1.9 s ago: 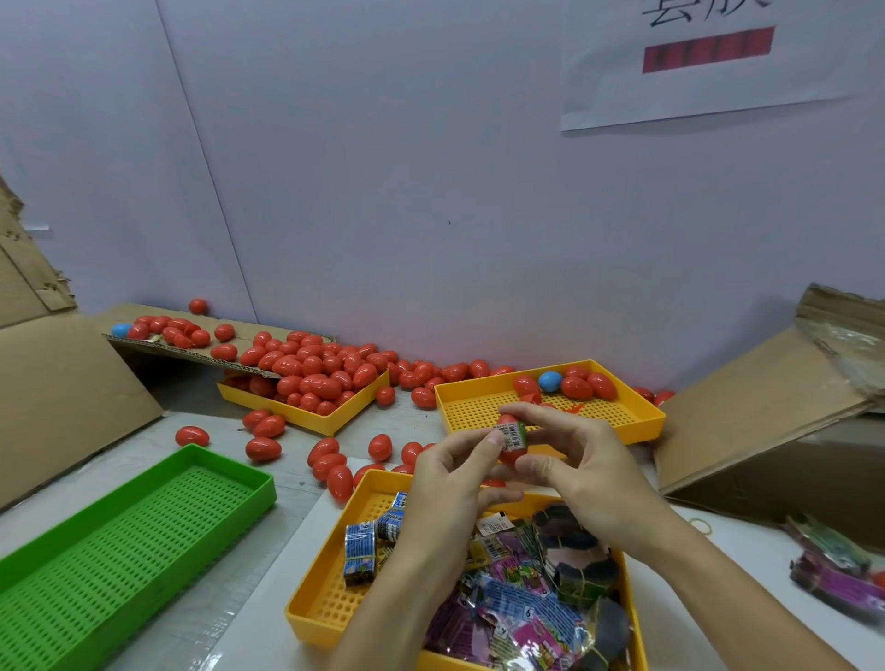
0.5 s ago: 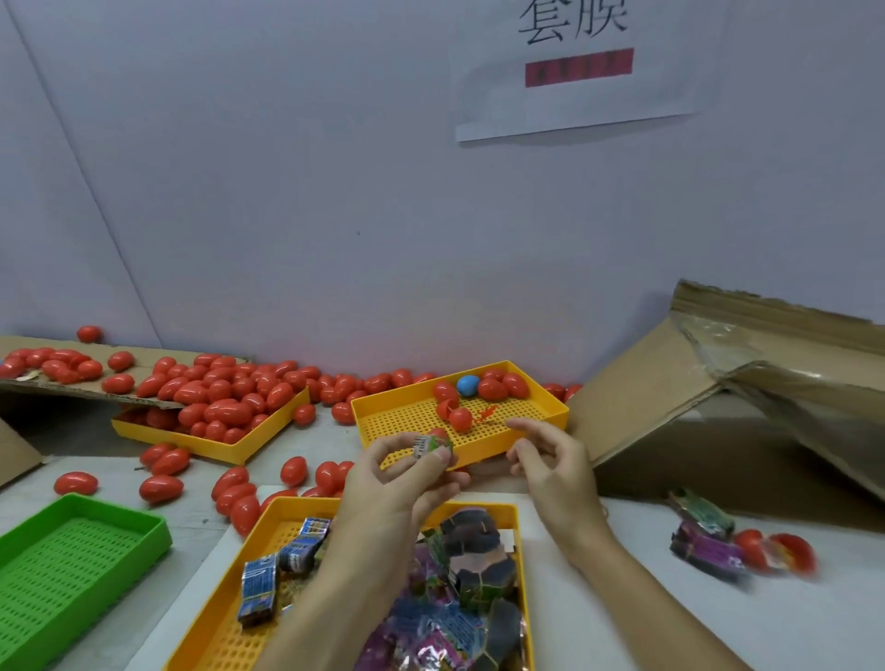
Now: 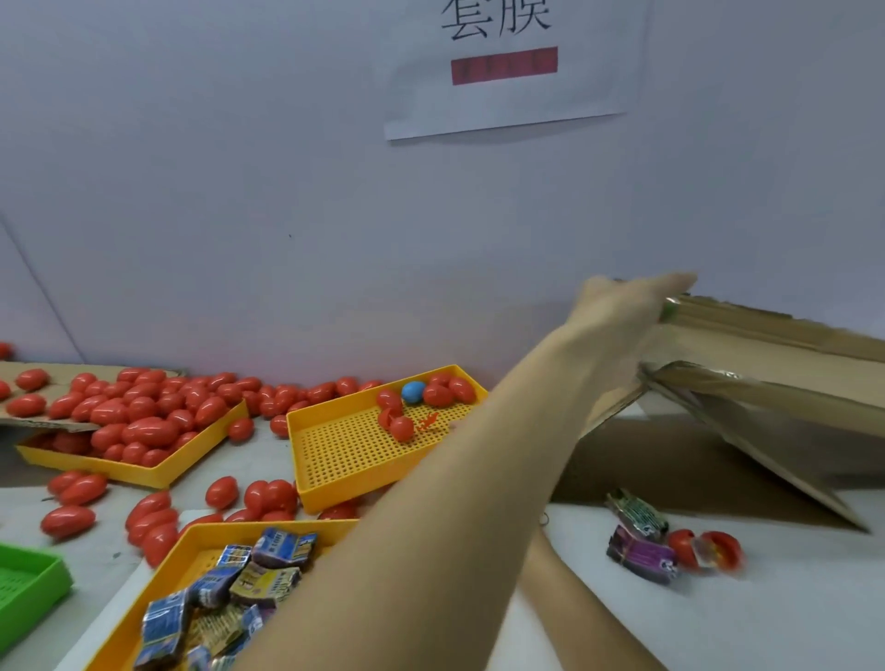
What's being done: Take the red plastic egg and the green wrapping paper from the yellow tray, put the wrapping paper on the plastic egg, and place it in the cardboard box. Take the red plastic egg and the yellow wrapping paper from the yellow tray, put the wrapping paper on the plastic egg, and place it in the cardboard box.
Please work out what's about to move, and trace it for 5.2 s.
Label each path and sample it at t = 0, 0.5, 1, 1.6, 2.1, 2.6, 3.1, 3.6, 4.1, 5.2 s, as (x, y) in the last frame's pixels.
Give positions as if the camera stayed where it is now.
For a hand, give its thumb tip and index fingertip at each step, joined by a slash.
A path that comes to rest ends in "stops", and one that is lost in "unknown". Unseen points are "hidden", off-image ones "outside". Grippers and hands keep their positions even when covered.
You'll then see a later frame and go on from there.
red plastic egg: (438, 397) (441, 394) (443, 392) (401, 415) (361, 472) (343, 470) (344, 484) (310, 494) (275, 496) (325, 499)

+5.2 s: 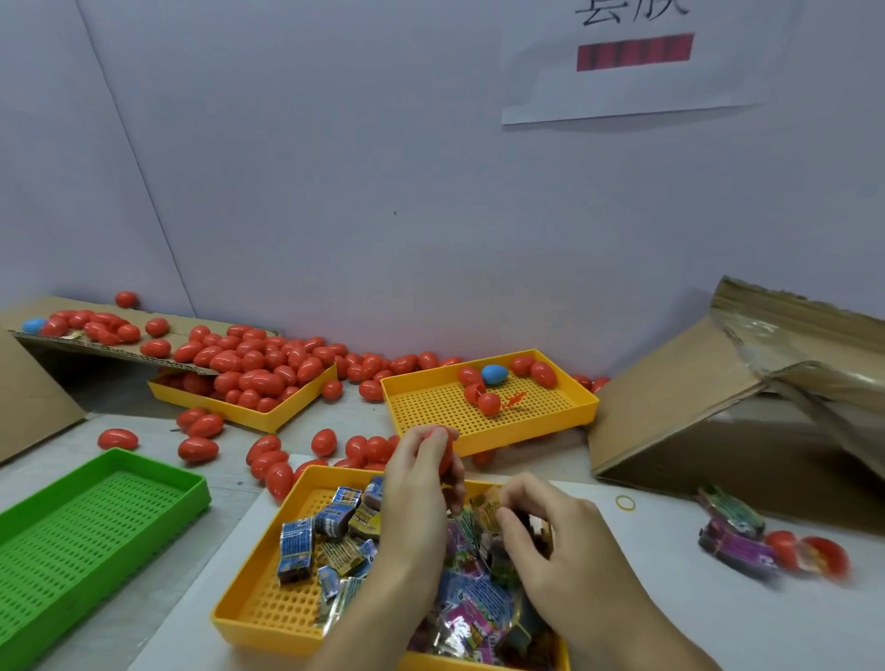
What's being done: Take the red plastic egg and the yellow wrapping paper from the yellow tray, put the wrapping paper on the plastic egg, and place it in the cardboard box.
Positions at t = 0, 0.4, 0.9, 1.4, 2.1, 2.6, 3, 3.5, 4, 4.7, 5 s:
red plastic egg: (444, 454) (468, 451) hidden hidden (487, 460) (572, 480) (568, 499) (563, 499) (564, 494) (575, 498) (579, 501)
yellow wrapper sleeve: (488, 512) (506, 516) (513, 513) (601, 497) (715, 497) (616, 489) (614, 492) (615, 498) (629, 499) (642, 500) (647, 505)
yellow tray of wrappers: (404, 567) (404, 567) (406, 568) (502, 557) (628, 580) stops
left hand: (438, 431)/(462, 441) (476, 436)/(495, 451) (353, 430)/(346, 448) (370, 443)/(370, 466) (500, 449)/(492, 460) (587, 462)/(604, 460) (608, 490)/(615, 502) (612, 485)/(607, 501) (616, 477)/(615, 485) (636, 487)/(634, 490) (645, 493)/(638, 491)
right hand: (493, 510)/(497, 527) (510, 519)/(515, 533) (515, 519)/(503, 516) (598, 498)/(585, 508) (719, 503)/(702, 510) (626, 478)/(620, 486) (630, 491)/(614, 502) (633, 490)/(627, 493) (653, 506)/(633, 521) (658, 481)/(653, 521) (659, 500)/(628, 503)

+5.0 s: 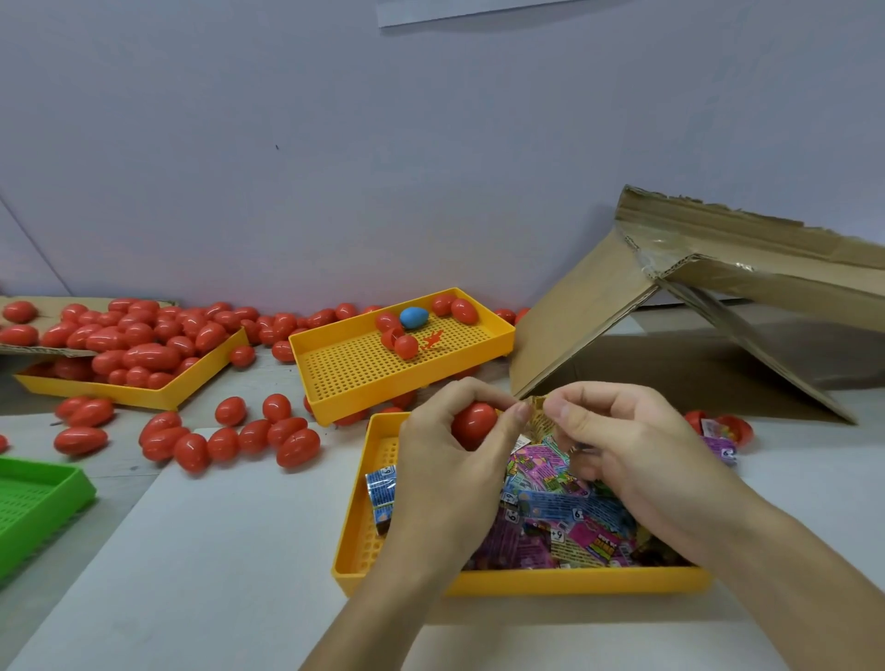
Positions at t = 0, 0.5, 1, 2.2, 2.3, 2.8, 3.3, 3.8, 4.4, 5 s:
red plastic egg: (474, 425) (475, 425) (468, 421) (507, 409) (510, 409) (513, 407) (516, 409) (522, 406) stops
yellow wrapper sleeve: (539, 418) (546, 417) (535, 410) (556, 384) (555, 383) (542, 387) (535, 393) (546, 389) stops
left hand: (538, 406)/(531, 406) (538, 408)/(538, 408) (525, 397)/(524, 399) (521, 398)/(529, 388) (527, 401)/(525, 394) (541, 413)/(529, 387) (550, 431)/(511, 391) (546, 418)/(515, 383) (550, 425)/(530, 394) (549, 422)/(534, 391)
right hand: (545, 410)/(525, 420) (557, 415)/(545, 427) (553, 413)/(530, 420) (580, 381)/(555, 377) (581, 383)/(555, 382) (564, 393)/(543, 385) (555, 412)/(553, 363) (558, 408)/(551, 364) (557, 414)/(549, 360) (558, 419)/(541, 369)

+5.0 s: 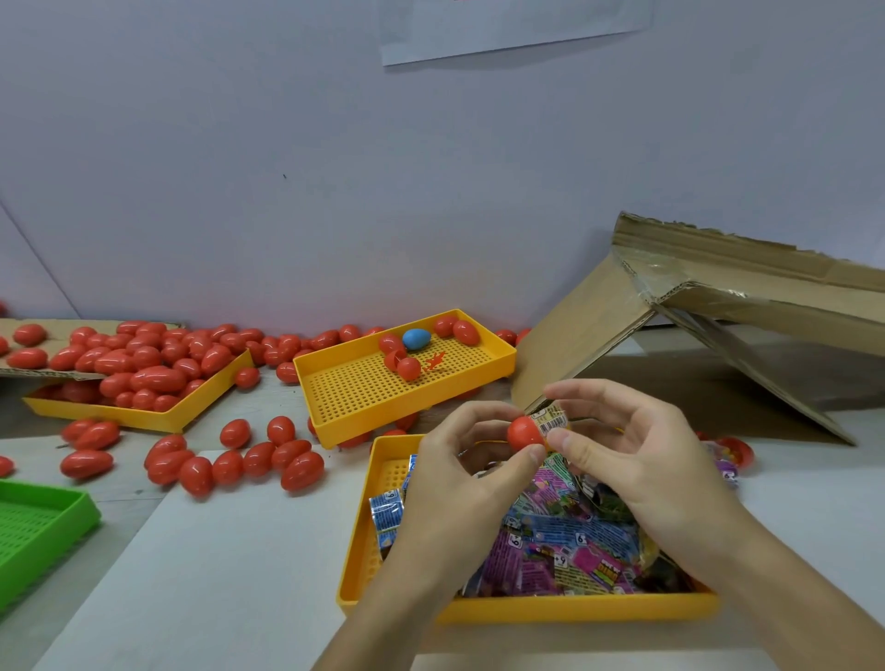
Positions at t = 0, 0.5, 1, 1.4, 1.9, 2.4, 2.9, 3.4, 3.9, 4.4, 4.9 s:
red plastic egg: (530, 430) (523, 421) (529, 443) (531, 452) (536, 447) (537, 433) (530, 437) (531, 450) (524, 444) (512, 439) (486, 415)
yellow wrapper sleeve: (549, 421) (535, 415) (536, 426) (537, 437) (531, 430) (548, 444) (531, 437) (533, 454) (526, 446) (516, 436) (492, 419)
left hand: (550, 447)/(535, 416) (524, 426)/(522, 406) (527, 418)/(539, 420) (531, 420)/(561, 441) (550, 432)/(565, 471) (541, 416)/(582, 447) (517, 404)/(577, 435) (536, 418)/(570, 438) (517, 407)/(564, 436) (515, 416)/(550, 428) (488, 402)/(516, 404)
right hand: (559, 445)/(542, 394) (534, 449)/(541, 390) (510, 463)/(519, 406) (518, 478)/(515, 411) (532, 476)/(519, 412) (524, 466)/(521, 405) (518, 474)/(517, 407) (515, 480)/(509, 420) (504, 475)/(506, 410) (507, 468)/(507, 397) (572, 417)/(550, 374)

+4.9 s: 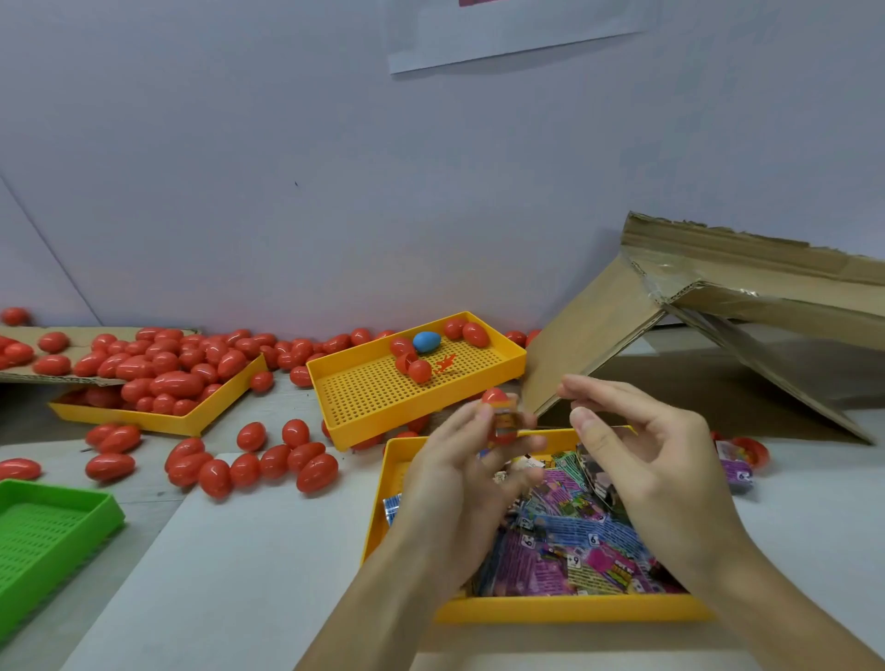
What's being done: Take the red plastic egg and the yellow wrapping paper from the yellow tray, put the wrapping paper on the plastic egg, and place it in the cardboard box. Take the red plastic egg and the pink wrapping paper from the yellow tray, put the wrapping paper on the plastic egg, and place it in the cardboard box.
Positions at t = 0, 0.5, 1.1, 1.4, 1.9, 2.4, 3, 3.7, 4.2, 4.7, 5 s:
red plastic egg: (498, 416) (503, 407) (700, 255) outside hidden hidden hidden hidden hidden hidden hidden
yellow wrapper sleeve: (503, 421) (505, 405) (761, 338) outside hidden hidden hidden hidden hidden hidden hidden
red plastic egg: (476, 335) (476, 335) (476, 335) (476, 335) (476, 335) (478, 353) (482, 389) (484, 420) (515, 455) (530, 444) (481, 423)
left hand: (499, 404)/(527, 406) (505, 400)/(498, 394) (713, 217)/(669, 240) (593, 284)/(599, 312) (446, 348)/(440, 353) (476, 335)/(473, 330) (460, 341)/(486, 393) (493, 411)/(501, 417) (565, 467)/(519, 434) (564, 464)/(533, 423) (478, 402)/(490, 415)
right hand: (583, 418)/(561, 376) (573, 417)/(556, 385) (585, 412)/(556, 386) (577, 424)/(554, 403) (560, 443)/(531, 442) (558, 448)/(532, 447) (557, 445)/(530, 441) (555, 441)/(529, 436) (541, 447)/(523, 433) (553, 445)/(535, 417) (575, 413)/(556, 406)

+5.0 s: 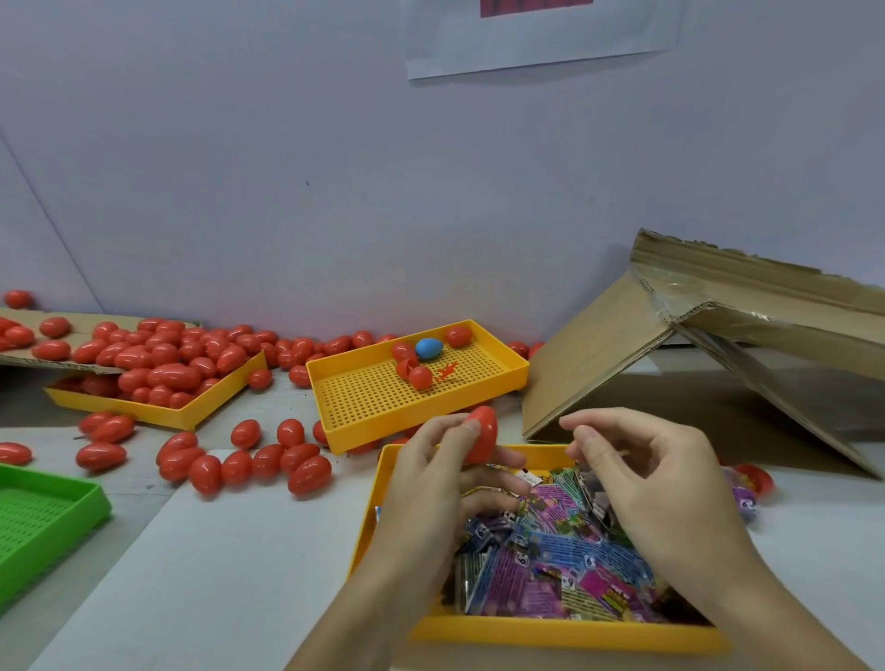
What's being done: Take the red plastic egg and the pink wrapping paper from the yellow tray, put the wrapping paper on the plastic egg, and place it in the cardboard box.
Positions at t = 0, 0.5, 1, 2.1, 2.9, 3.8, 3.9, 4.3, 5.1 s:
red plastic egg: (480, 434) (441, 442) (456, 451) (470, 465) (477, 472) (477, 470) (479, 470) (473, 468) (484, 473)
pink wrapper sleeve: (556, 506) (556, 506) (544, 506) (528, 478) (532, 478) (538, 476) (540, 476) (535, 472) (544, 469)
left hand: (478, 413)/(489, 427) (435, 432)/(467, 434) (470, 423)/(475, 443) (525, 455)/(527, 474) (538, 463)/(538, 479) (535, 456)/(535, 463) (536, 458)/(535, 461) (526, 456)/(524, 459) (540, 464)/(538, 457)
right hand: (577, 429)/(558, 421) (516, 501)/(528, 481) (526, 494)/(540, 501) (544, 470)/(544, 425) (534, 472)/(536, 426) (539, 468)/(540, 418) (544, 465)/(543, 414) (541, 470)/(549, 412) (554, 448)/(547, 407)

